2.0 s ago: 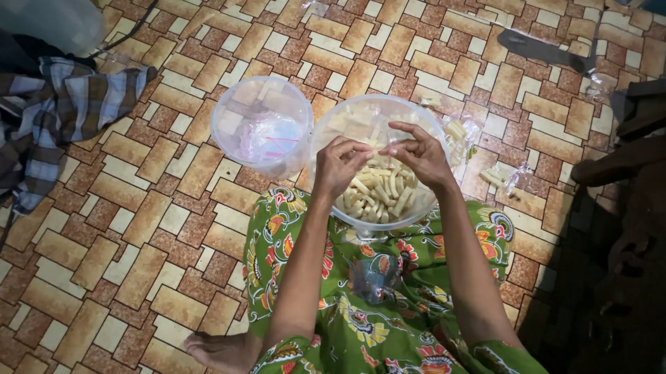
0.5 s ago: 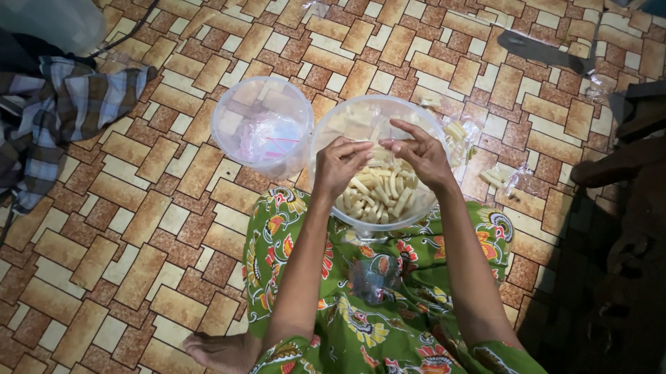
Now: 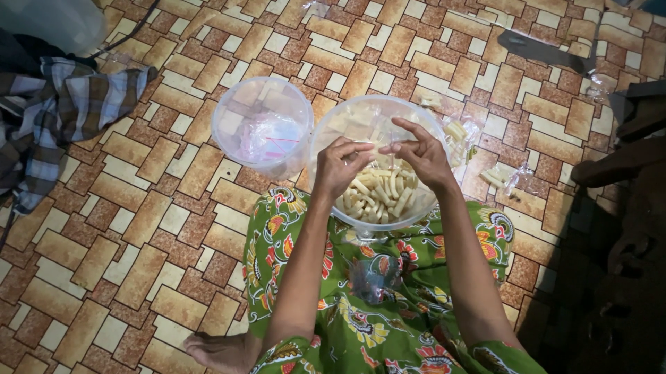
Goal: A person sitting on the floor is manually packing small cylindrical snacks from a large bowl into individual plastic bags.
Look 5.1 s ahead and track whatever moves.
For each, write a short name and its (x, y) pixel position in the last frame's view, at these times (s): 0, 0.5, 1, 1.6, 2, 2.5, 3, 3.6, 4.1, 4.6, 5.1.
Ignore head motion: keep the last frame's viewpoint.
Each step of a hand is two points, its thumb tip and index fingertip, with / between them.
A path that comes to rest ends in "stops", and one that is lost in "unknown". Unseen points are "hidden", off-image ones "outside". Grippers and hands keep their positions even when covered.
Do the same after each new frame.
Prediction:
left hand: (371, 158)/(370, 144) (370, 153)/(370, 145) (370, 153)/(369, 144) (370, 151)/(369, 143) (369, 151)/(368, 143) (369, 151)/(368, 144) (368, 149)/(367, 143) stops
right hand: (392, 147)/(394, 115) (392, 146)/(394, 115) (392, 147)/(395, 115) (397, 144)/(399, 114) (402, 148)/(399, 115) (391, 153)/(399, 116) (389, 152)/(399, 117) (376, 162)/(383, 137) (383, 173)/(391, 156) (375, 156)/(385, 152) (375, 161)/(383, 163)

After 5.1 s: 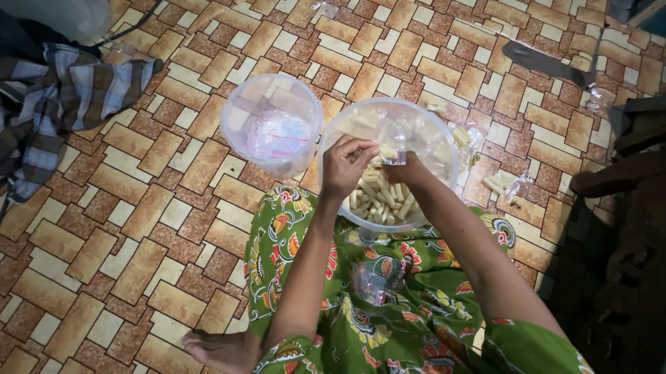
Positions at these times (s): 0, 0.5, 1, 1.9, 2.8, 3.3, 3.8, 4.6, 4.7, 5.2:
small clear zip bag: (389, 149) (389, 148) (374, 130) (378, 133) (381, 134) (382, 133) (384, 135) (386, 138) (386, 139) (392, 142)
few pale cylindrical snack sticks: hidden hidden (414, 154) (424, 147) (429, 132) (428, 132) (421, 134) (412, 140) stops
left hand: (377, 150)/(376, 143) (377, 149)/(375, 142) (364, 135)/(361, 129) (367, 137)/(364, 132) (369, 139)/(366, 134) (370, 138)/(368, 133) (373, 141)/(371, 135) (376, 144)/(374, 137) (376, 144)/(373, 137) (385, 150)/(384, 143)
right hand: (381, 165)/(388, 167) (382, 173)/(391, 165) (419, 139)/(409, 137) (423, 138)/(412, 126) (429, 135)/(420, 128) (429, 135)/(420, 133) (422, 136)/(417, 132) (415, 143)/(411, 132) (414, 145)/(411, 134) (410, 145)/(407, 135)

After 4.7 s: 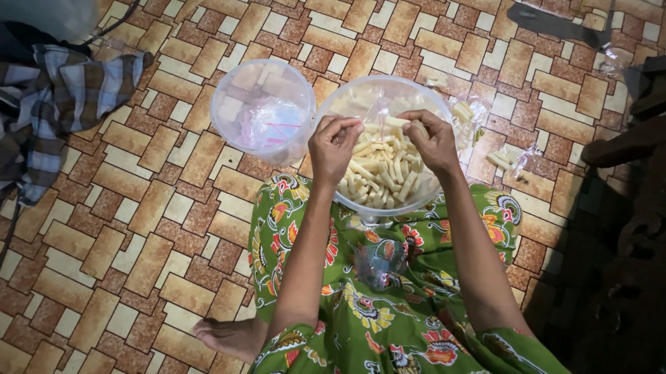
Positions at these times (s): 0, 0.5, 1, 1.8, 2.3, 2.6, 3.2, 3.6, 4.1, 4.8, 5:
small clear zip bag: (373, 122) (378, 125) (377, 126) (375, 127) (373, 128) (374, 128) (376, 130) (378, 131) stops
few pale cylindrical snack sticks: (400, 123) (398, 126) (399, 129) (397, 131) (397, 132) (397, 133) (400, 133) (404, 133) stops
left hand: (362, 127)/(358, 120) (371, 134)/(369, 126) (376, 137)/(370, 121) (376, 141)/(365, 114) (379, 142)/(368, 117) (379, 147)/(367, 121) (374, 143)/(362, 114) (368, 136)/(360, 115) (364, 133)/(356, 117) (372, 138)/(363, 113) (371, 138)/(362, 115)
right hand: (403, 125)/(399, 115) (398, 126)/(395, 115) (395, 131)/(397, 116) (389, 138)/(391, 118) (387, 141)/(390, 123) (387, 142)/(389, 123) (389, 134)/(392, 123) (395, 133)/(397, 128) (397, 133)/(401, 133) stops

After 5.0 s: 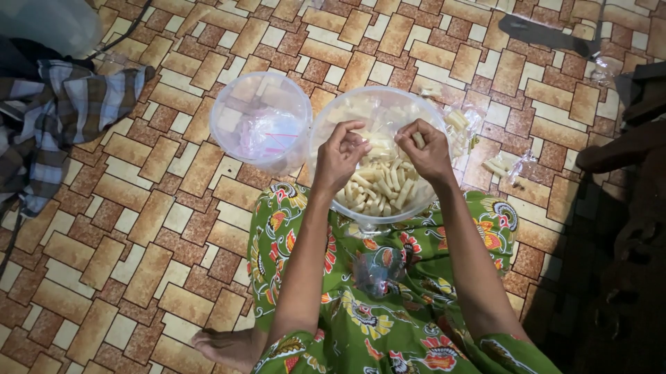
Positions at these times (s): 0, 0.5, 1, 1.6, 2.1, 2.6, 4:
few pale cylindrical snack sticks: (405, 140) (404, 142) (404, 141) (403, 143) (402, 144) (390, 145) (388, 146)
left hand: (368, 146)/(360, 123) (368, 146)/(361, 126) (378, 158)/(369, 128) (377, 156)/(374, 135) (378, 156)/(376, 137) (376, 154)/(374, 135) (368, 155)/(374, 142)
right hand: (397, 137)/(402, 141) (391, 138)/(398, 142) (400, 127)/(402, 132) (399, 130)/(402, 134) (392, 133)/(393, 133) (396, 136)/(388, 131) (393, 139)/(393, 128)

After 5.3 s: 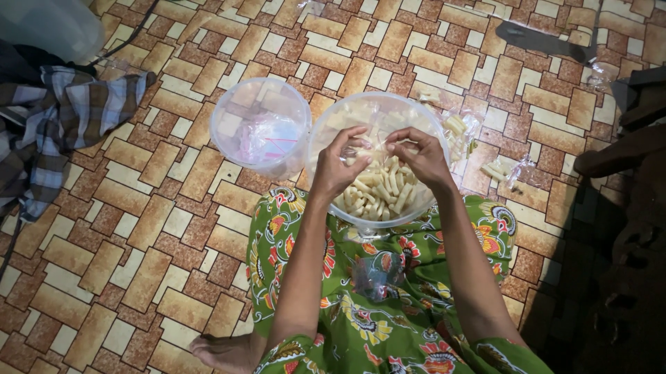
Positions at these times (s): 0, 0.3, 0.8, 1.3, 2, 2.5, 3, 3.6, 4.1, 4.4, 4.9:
small clear zip bag: (369, 149) (369, 148) (370, 149) (373, 149) (377, 149) (375, 149) (375, 149) (372, 150) (376, 158) (378, 165) (379, 164)
left hand: (370, 160)/(365, 127) (374, 158)/(368, 128) (372, 154)/(365, 130) (374, 157)/(366, 134) (372, 154)/(370, 144) (367, 147)/(369, 144) (368, 148)/(369, 144) (362, 142)/(363, 138) (371, 154)/(376, 131) (379, 161)/(380, 139) (374, 160)/(376, 147)
right hand: (389, 146)/(388, 135) (387, 149)/(387, 136) (384, 151)/(387, 136) (383, 153)/(387, 139) (387, 151)/(392, 134) (386, 146)/(385, 131) (383, 153)/(382, 142) (378, 159)/(378, 149) (382, 151)/(381, 147) stops

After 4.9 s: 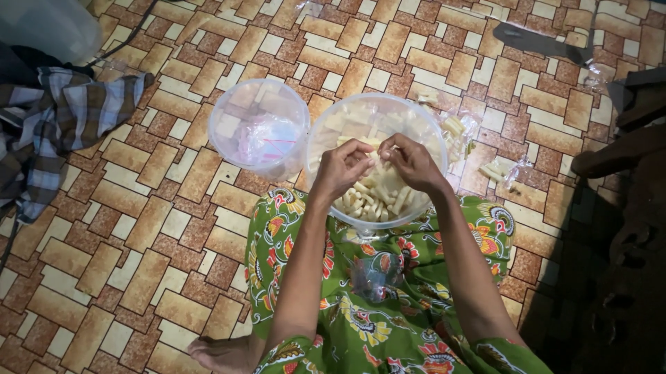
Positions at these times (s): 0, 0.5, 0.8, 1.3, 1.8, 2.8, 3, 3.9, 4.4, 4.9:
left hand: (372, 161)/(373, 148) (367, 156)/(368, 140) (368, 157)/(371, 146) (370, 157)/(372, 149) (370, 162)/(371, 148) (365, 154)/(366, 151) (368, 155)/(368, 145) (368, 158)/(370, 144) (369, 157)/(370, 147) (362, 152)/(362, 143)
right hand: (385, 152)/(382, 152) (381, 162)/(379, 151) (375, 164)/(375, 154) (378, 159)/(376, 154) (380, 156)/(377, 152) (374, 175)/(372, 166) (375, 173)/(374, 166) (379, 158)/(377, 152) (379, 159)/(380, 151) (384, 151)/(384, 142)

